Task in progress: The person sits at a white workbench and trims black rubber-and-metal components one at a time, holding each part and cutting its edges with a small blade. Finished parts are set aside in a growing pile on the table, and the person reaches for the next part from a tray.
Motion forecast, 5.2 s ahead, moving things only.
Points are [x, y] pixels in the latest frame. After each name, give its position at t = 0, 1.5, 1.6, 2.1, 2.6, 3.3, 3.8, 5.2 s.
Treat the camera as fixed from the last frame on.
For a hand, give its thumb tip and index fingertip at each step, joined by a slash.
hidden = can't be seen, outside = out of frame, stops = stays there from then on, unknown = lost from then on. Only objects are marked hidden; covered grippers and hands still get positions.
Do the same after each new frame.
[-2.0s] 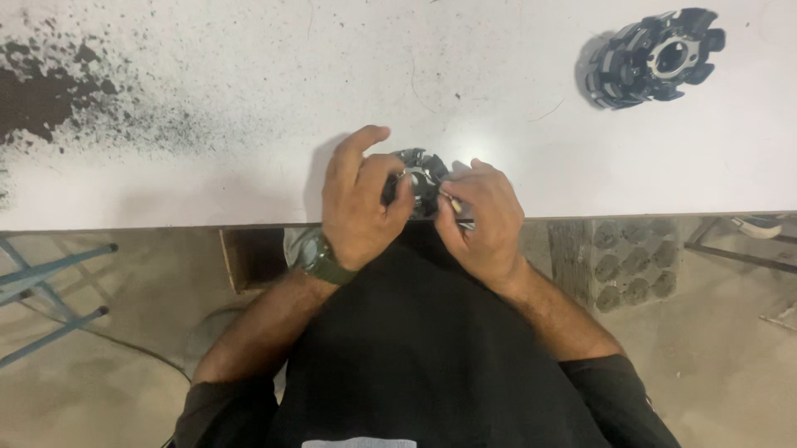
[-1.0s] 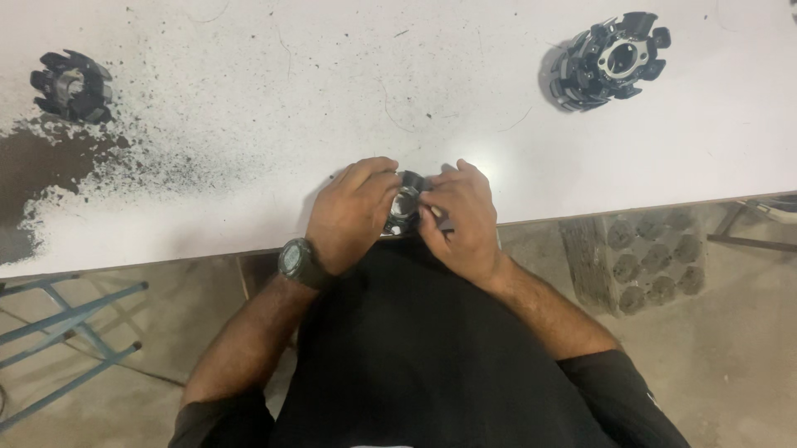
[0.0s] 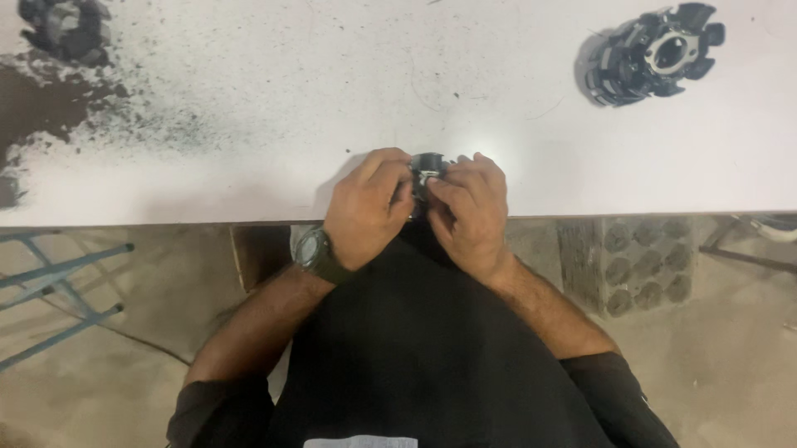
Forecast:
black toothed ring with metal hub: [425, 185] [516, 45] stops
black toothed ring with metal hub: [65, 27] [406, 182] [410, 185] [396, 181] [389, 183] stops
small blade with tape-wrapped grip: [433, 193] [444, 191] [439, 192] [437, 193] [424, 198] [418, 196] [423, 195] [414, 199]
left hand: [410, 188]/[410, 175] [414, 189]/[404, 168] [409, 184]/[399, 168] [402, 191]/[386, 177] [393, 187]/[386, 176] [395, 185]/[391, 175] [390, 184]/[382, 178] [388, 182]/[383, 182]
right hand: [433, 194]/[433, 185] [437, 191]/[445, 177] [431, 194]/[439, 180] [430, 194]/[438, 180] [416, 196]/[420, 184] [410, 194]/[414, 181] [415, 192]/[419, 181] [409, 195]/[408, 186]

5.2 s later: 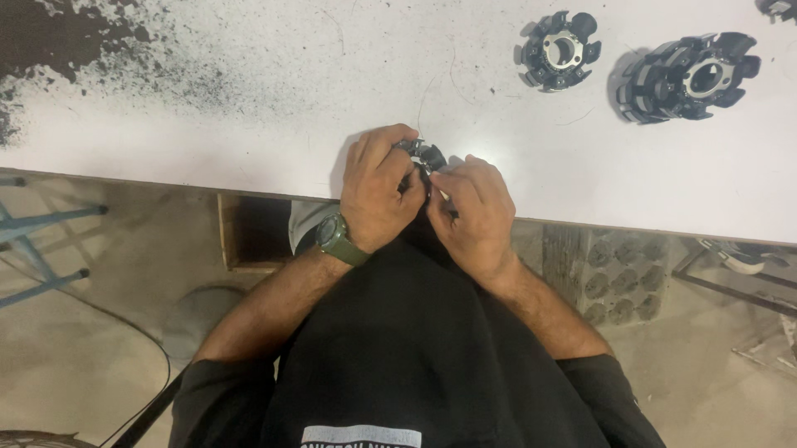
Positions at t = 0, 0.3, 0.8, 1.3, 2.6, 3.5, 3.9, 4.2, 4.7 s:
black toothed ring with metal hub: [417, 169] [415, 173] [416, 179] [418, 184] [583, 120] [588, 127] stops
black toothed ring with metal hub: hidden hidden hidden hidden outside [423, 161] stops
small blade with tape-wrapped grip: [441, 192] [463, 185] [445, 178] [436, 193] [580, 131] [478, 177] [452, 179] [452, 180] [445, 182]
left hand: [412, 172]/[408, 170] [405, 165]/[399, 136] [405, 179]/[410, 161] [405, 167]/[403, 160] outside [446, 203]/[435, 131] [420, 167]/[419, 144] [418, 164]/[419, 148] [412, 168]/[414, 160]
right hand: [434, 187]/[439, 178] [452, 178]/[462, 170] [438, 174]/[446, 165] [428, 192]/[435, 182] [569, 129]/[585, 120] [471, 179]/[483, 168] [443, 179]/[454, 165] [442, 179]/[451, 168] [437, 178]/[444, 167]

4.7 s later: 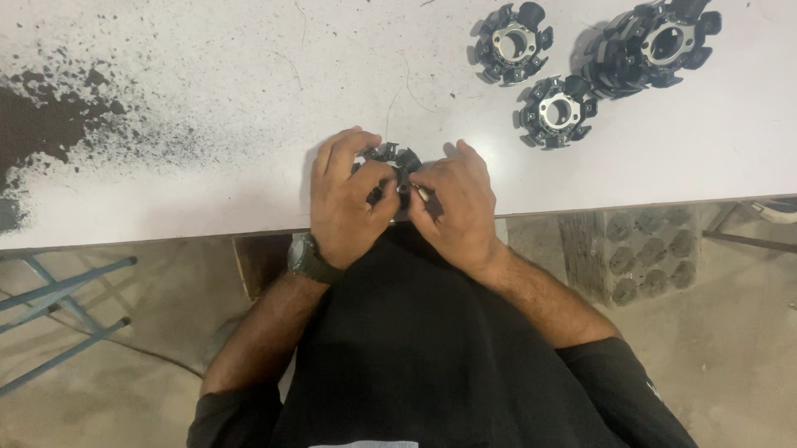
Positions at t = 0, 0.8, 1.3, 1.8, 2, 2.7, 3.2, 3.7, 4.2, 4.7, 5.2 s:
black toothed ring with metal hub: [391, 175] [392, 177] [390, 184] [390, 185] [390, 183] [399, 187] [399, 186] [425, 162] [534, 30] [672, 147] [719, 91]
small blade with tape-wrapped grip: [421, 192] [423, 191] [431, 187] [427, 184] [426, 183] [418, 191] [416, 193] [539, 189] [600, 188] [710, 188] [644, 188]
left hand: [388, 182]/[387, 175] [394, 180]/[390, 173] [385, 179]/[381, 152] [384, 178]/[382, 156] [374, 167]/[374, 155] [382, 179]/[381, 171] [381, 190]/[381, 174] [460, 197]/[445, 122] [549, 86]/outside [663, 193]/[737, 118] [425, 114]/[398, 41]
right hand: [413, 189]/[416, 178] [416, 189]/[418, 180] [424, 185]/[428, 176] [418, 181]/[423, 173] [417, 182]/[422, 173] [411, 194]/[414, 184] [409, 196]/[407, 184] [536, 194]/[553, 190] [594, 194]/[618, 191] [706, 197]/[724, 195] [644, 193]/[667, 191]

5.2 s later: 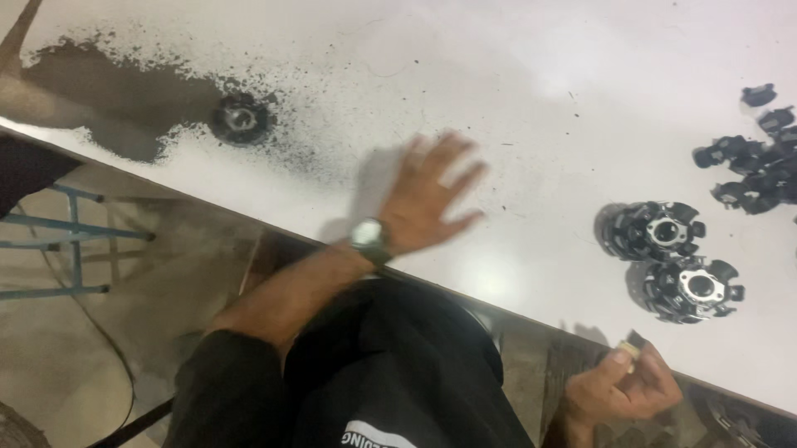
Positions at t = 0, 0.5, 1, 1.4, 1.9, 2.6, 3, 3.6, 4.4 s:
black toothed ring with metal hub: [240, 119] [337, 187] [444, 252] [439, 251] [436, 251] stops
small blade with tape-wrapped grip: [629, 348] [518, 266] [493, 280] [460, 277] [453, 276] [454, 276] [458, 274] [457, 275] [468, 271]
left hand: [474, 220]/[474, 166] [339, 225]/[304, 129] [437, 280]/[466, 237] [435, 259]/[438, 244] [431, 257]/[434, 245] [437, 262]/[438, 254] [435, 257]/[433, 251] [437, 254]/[436, 242] [431, 251]/[440, 244]
right hand: [628, 352]/[648, 359] [516, 273]/[535, 267] [491, 287]/[505, 276] [453, 274]/[462, 264] [447, 275]/[456, 263] [449, 273]/[456, 262] [452, 272]/[460, 262] [453, 274]/[457, 263] [460, 269]/[468, 260]

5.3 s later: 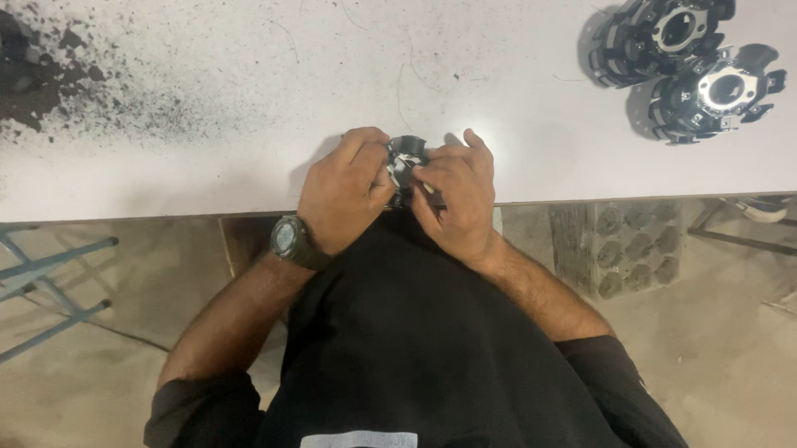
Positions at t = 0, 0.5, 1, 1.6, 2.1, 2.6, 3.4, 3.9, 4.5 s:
black toothed ring with metal hub: [403, 169] [434, 133] [513, 58] stops
black toothed ring with metal hub: [15, 55] [15, 55] [104, 60] [397, 156] [401, 155] [398, 157] [397, 157] [392, 165] [392, 167]
small blade with tape-wrapped grip: [425, 185] [461, 142] [513, 132] [456, 160] [433, 174] [427, 173] [427, 176] [435, 165] [433, 166]
left hand: [383, 167]/[382, 155] [361, 167]/[355, 147] [143, 96]/outside [419, 201]/[382, 99] [400, 157]/[398, 144] [397, 166]/[397, 156] [396, 161]/[392, 156] [386, 160]/[384, 126] [382, 150]/[385, 136]
right hand: [415, 181]/[418, 170] [457, 136]/[455, 124] [508, 133]/[523, 119] [451, 165]/[460, 150] [424, 173]/[431, 159] [423, 174]/[427, 160] [420, 169]/[420, 161] [429, 160]/[435, 153] [423, 162]/[429, 154]

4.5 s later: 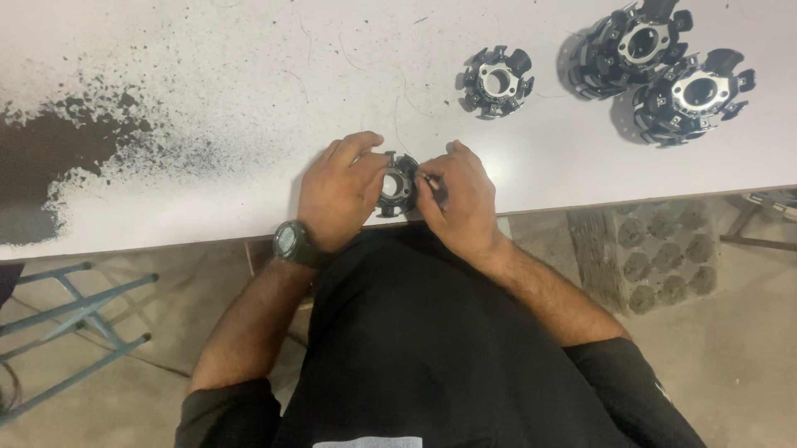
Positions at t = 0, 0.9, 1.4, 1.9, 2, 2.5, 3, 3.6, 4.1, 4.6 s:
black toothed ring with metal hub: [496, 82] [496, 82] [496, 82] [510, 26] [542, 10] stops
black toothed ring with metal hub: [392, 185] [396, 191] [397, 190] [441, 113] stops
black toothed ring with metal hub: hidden [42, 103] [42, 103] [42, 103] [16, 96] [253, 127] [389, 186] stops
small blade with tape-wrapped grip: [430, 182] [418, 196] [417, 198] [501, 105] [479, 128] [449, 173] [440, 186] [418, 205] stops
left hand: [382, 171]/[385, 158] [379, 181]/[378, 172] [381, 186]/[377, 176] [82, 81]/outside [43, 63]/outside [287, 160]/[215, 69] [399, 223]/[405, 186] [389, 197]/[385, 185] [393, 198]/[388, 189] [388, 191]/[383, 189]
right hand: [421, 179]/[424, 170] [410, 197]/[412, 185] [408, 197]/[408, 186] [497, 110]/[505, 99] [480, 138]/[486, 126] [441, 174]/[446, 163] [438, 190]/[443, 174] [411, 203]/[411, 192] [408, 200]/[409, 187] [407, 199]/[409, 185]

